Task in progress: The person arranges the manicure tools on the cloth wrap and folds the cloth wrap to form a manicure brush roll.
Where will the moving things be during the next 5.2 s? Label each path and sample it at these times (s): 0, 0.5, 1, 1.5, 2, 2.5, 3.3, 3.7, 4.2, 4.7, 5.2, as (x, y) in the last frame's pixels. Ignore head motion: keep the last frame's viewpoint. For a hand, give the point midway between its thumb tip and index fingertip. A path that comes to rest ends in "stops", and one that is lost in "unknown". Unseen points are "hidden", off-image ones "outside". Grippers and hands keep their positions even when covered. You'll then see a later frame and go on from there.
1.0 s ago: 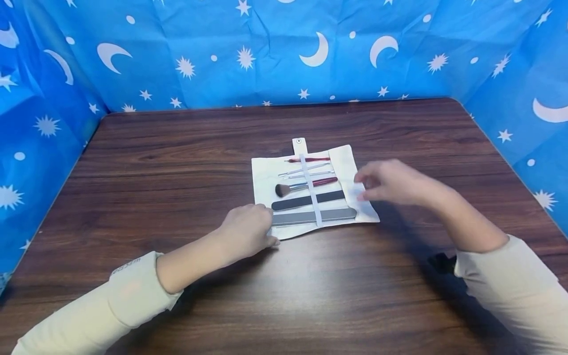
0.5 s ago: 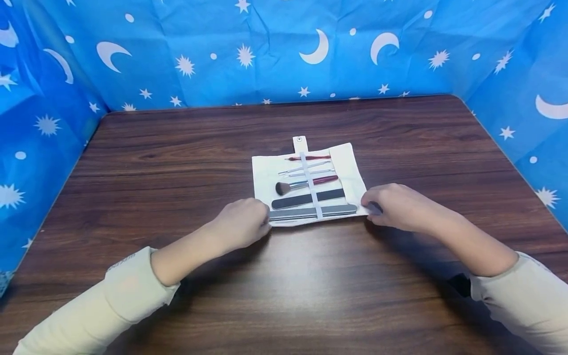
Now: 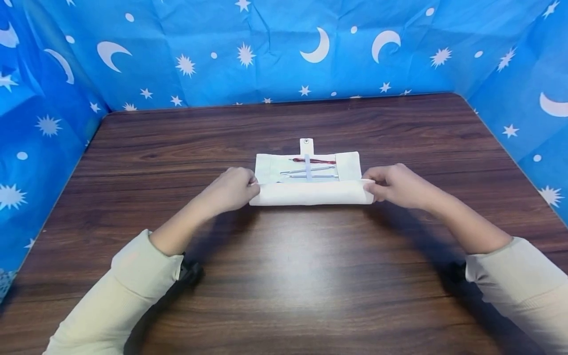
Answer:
left hand: (257, 191) (262, 175) (264, 179) (264, 179) (268, 171) (277, 189) (271, 189) (271, 184) (281, 180) (305, 185) (304, 187)
right hand: (367, 189) (362, 175) (360, 176) (360, 179) (359, 188) (359, 187) (361, 182) (359, 179) (360, 180) (356, 173) (311, 157)

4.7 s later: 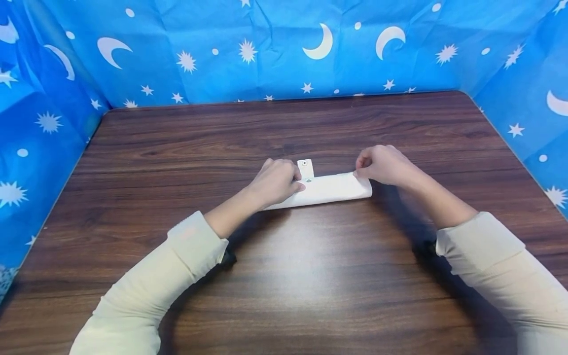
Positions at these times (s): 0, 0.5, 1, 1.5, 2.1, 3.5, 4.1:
right hand: (359, 172) (313, 156) (322, 165) (321, 172) stops

